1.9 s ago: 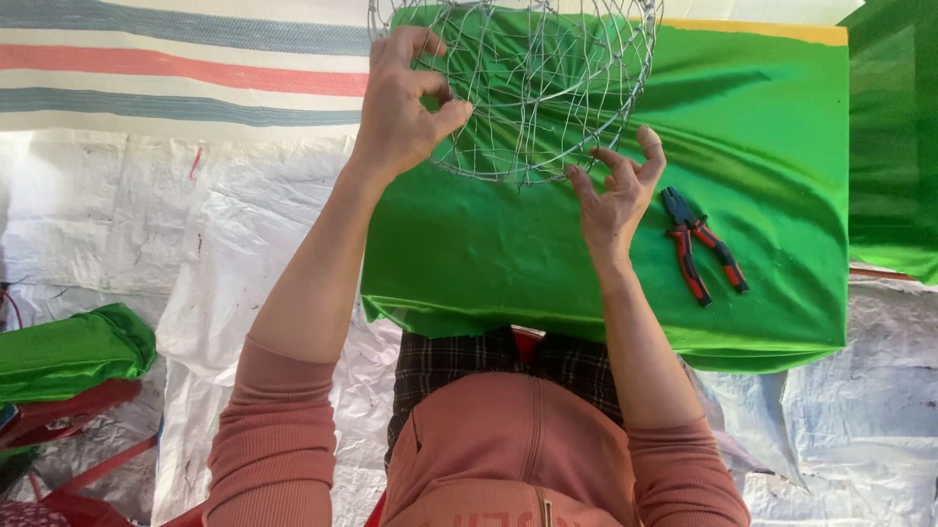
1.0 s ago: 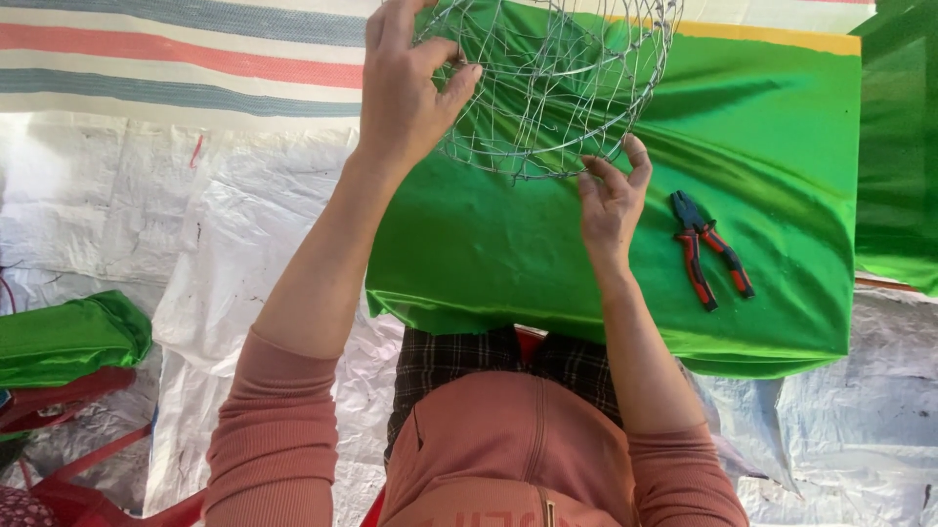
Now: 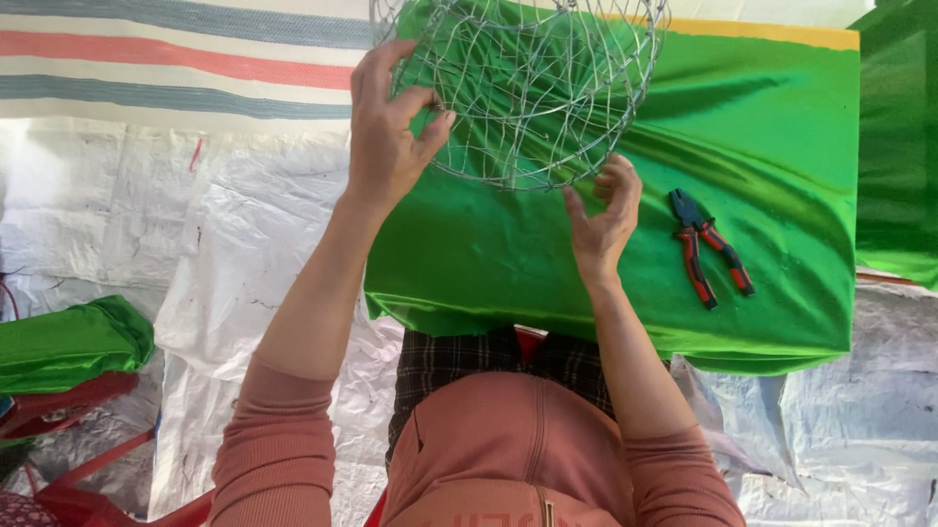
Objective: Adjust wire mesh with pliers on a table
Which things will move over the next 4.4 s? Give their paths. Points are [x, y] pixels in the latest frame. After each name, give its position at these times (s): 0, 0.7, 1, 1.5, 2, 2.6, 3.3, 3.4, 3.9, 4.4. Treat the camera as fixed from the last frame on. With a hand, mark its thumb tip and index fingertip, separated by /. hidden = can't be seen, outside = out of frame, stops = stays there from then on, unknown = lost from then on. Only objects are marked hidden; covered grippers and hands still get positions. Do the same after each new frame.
wire mesh cage: [520, 70] [513, 70] [510, 73] [513, 83] [502, 89] [505, 91] [506, 96] [509, 97] [511, 100] [504, 95]
left hand: [453, 104]/[434, 107] [445, 120]/[431, 120] [441, 115]/[425, 117] [423, 113]/[418, 102] [557, 238]/[535, 183] [563, 234]/[536, 179] [570, 235]/[542, 172] [569, 236]/[545, 171] [556, 241]/[558, 171] [508, 240]/[523, 208]
right hand: [567, 186]/[603, 168] [578, 172]/[591, 152] [588, 182]/[611, 159] [579, 177]/[591, 161] [580, 184]/[582, 172] [612, 170]/[611, 162] [601, 149]/[599, 151] [599, 148]/[599, 152] [601, 148]/[596, 159] [619, 164]/[633, 142]

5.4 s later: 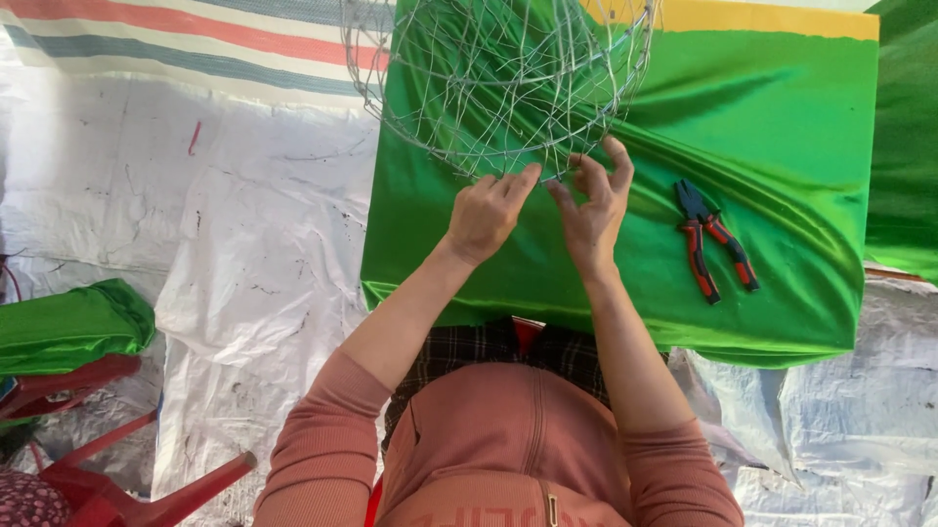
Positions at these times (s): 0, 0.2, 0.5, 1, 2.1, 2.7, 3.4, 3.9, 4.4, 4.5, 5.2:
wire mesh cage: [498, 62] [501, 62] [501, 61] [504, 61] [537, 65] [530, 68] [518, 63] stops
left hand: [515, 180]/[536, 168] [519, 178]/[539, 168] [518, 180]/[541, 167] [523, 184]/[550, 158] [506, 173]/[528, 184] stops
right hand: [549, 181]/[572, 157] [541, 185]/[577, 154] [555, 177]/[576, 155] [535, 185]/[587, 149] [580, 183]/[605, 171] [594, 174]/[602, 170] [622, 175]/[606, 169] [603, 171]/[597, 162] [599, 166]/[593, 162] stops

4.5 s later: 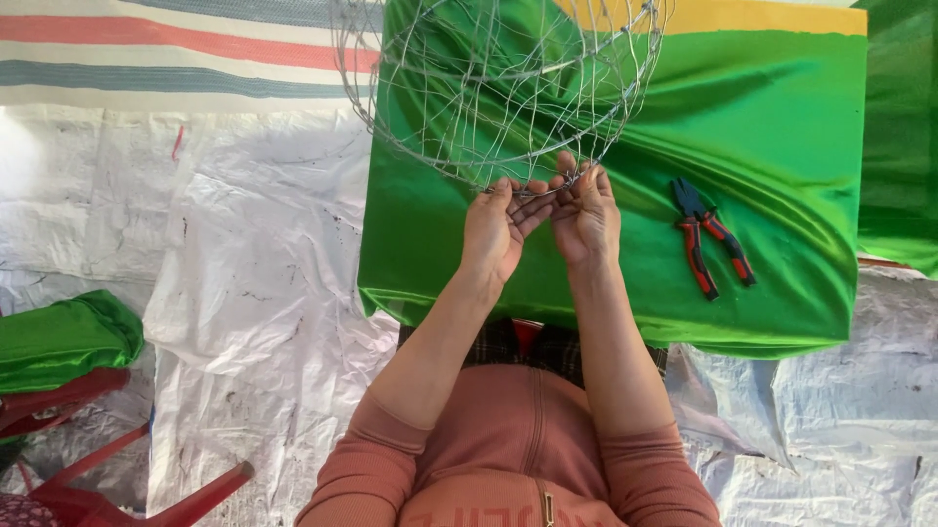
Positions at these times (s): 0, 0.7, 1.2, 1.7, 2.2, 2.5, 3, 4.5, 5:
wire mesh cage: [500, 67] [501, 65] [504, 65] [512, 75] [520, 76] [522, 77] [516, 82] [518, 88] [520, 89]
left hand: [502, 179]/[517, 186] [503, 183]/[518, 189] [506, 182]/[521, 189] [496, 202]/[505, 201] [500, 202]/[521, 200] [499, 202]/[525, 203] [484, 194]/[512, 199] [498, 208]/[515, 210] [504, 211]/[519, 209]
right hand: [593, 169]/[587, 167] [594, 164]/[584, 168] [595, 164]/[585, 169] [572, 222]/[594, 202] [528, 213]/[603, 190] [543, 205]/[584, 180] [571, 214]/[603, 196] [552, 227]/[556, 223] [545, 234]/[550, 226]

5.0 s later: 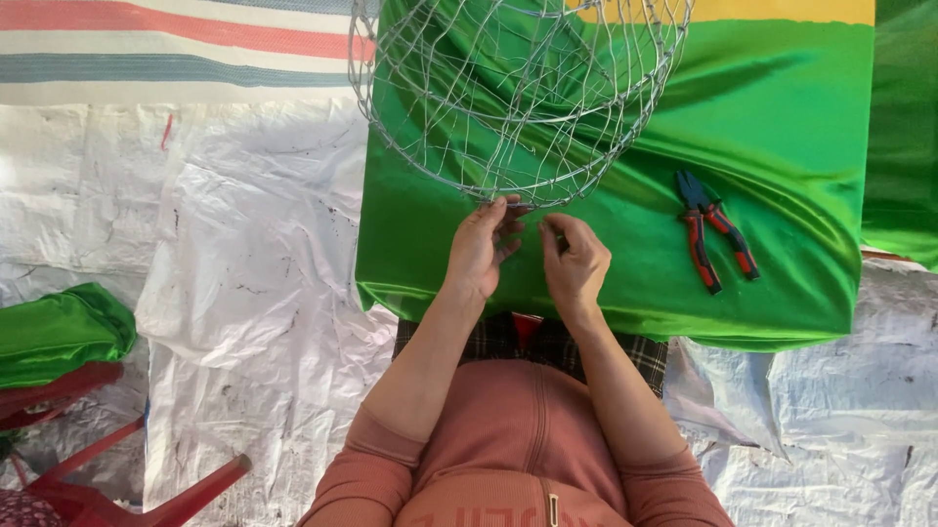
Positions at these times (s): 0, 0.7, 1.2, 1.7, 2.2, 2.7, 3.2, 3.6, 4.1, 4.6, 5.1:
wire mesh cage: [517, 73] [517, 73] [507, 70] [505, 69] [503, 71] [508, 70] [503, 67] [501, 74] [502, 70] [506, 50] [516, 29]
left hand: [500, 200]/[516, 198] [506, 229]/[513, 202] [502, 215]/[506, 184] [499, 222]/[502, 176] [496, 223]/[538, 167] [527, 250]/[518, 207] [522, 229]/[505, 196] [525, 222]/[517, 197] [518, 210]/[527, 194] [540, 166]/[548, 156] [546, 126]/[560, 126]
right hand: [542, 223]/[547, 216] [538, 200]/[549, 197] [535, 202]/[540, 205] [532, 203]/[533, 210] [540, 209]/[537, 213] [538, 208]/[536, 201] [547, 202]/[542, 200] [538, 205]/[542, 203] [538, 211]/[540, 197] [539, 204]/[546, 179] [550, 173]/[557, 157]

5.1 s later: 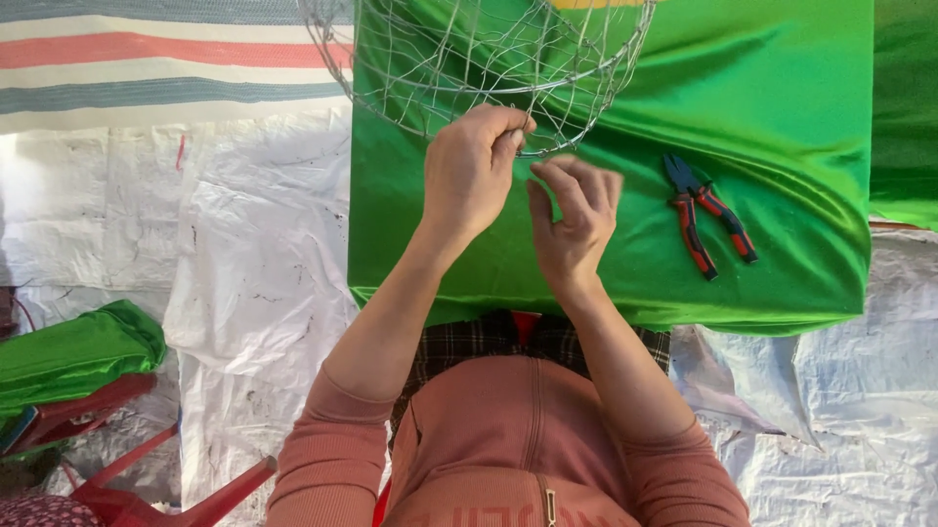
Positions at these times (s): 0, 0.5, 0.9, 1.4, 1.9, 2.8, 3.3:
wire mesh cage: [478, 41] [491, 56] [486, 61] [483, 78] [480, 86] [481, 98] [527, 91]
left hand: [517, 133]/[532, 132] [480, 200]/[483, 173] [486, 222]/[481, 199] [477, 212]/[471, 191] [552, 252]/[517, 178] [514, 204]/[531, 178] [520, 194]/[540, 167]
right hand: [528, 179]/[531, 163] [540, 166]/[548, 171] [539, 179]/[580, 151] [520, 165]/[559, 140] [606, 153]/[600, 144] [564, 174]/[584, 147] [595, 172]/[600, 164]

